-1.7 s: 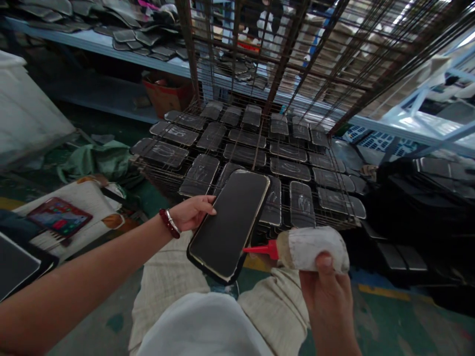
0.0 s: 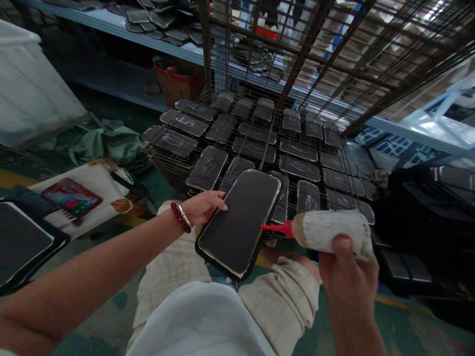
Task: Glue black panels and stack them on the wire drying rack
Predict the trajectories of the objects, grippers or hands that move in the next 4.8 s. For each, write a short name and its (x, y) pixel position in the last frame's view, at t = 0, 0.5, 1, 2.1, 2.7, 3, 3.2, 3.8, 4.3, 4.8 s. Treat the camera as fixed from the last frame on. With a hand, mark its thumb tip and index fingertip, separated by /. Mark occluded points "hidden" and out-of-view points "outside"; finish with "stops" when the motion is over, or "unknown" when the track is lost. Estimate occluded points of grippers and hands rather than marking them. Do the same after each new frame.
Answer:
black rounded rectangular panel: (240, 223) (237, 212) (236, 203) (253, 245) (249, 240) (248, 239) (247, 240) (244, 224) (241, 203) (241, 202)
white glue bottle with red nozzle: (327, 231) (320, 258) (335, 252) (311, 207) (329, 219) (303, 234) (329, 211) (304, 223) (345, 235) (281, 240)
left hand: (227, 212)/(240, 201) (226, 206)/(236, 194) (222, 203)/(229, 192) (242, 237)/(251, 224) (237, 230)/(246, 217) (236, 230)/(245, 217) (235, 229)/(244, 215) (234, 219)/(241, 206) (231, 202)/(231, 195) (227, 197)/(230, 200)
right hand: (337, 232)/(342, 219) (332, 263)/(336, 240) (347, 256)/(347, 240) (315, 211)/(324, 198) (331, 224)/(339, 212) (315, 231)/(316, 213) (334, 220)/(340, 208) (312, 220)/(313, 206) (362, 239)/(345, 231) (290, 238)/(273, 231)

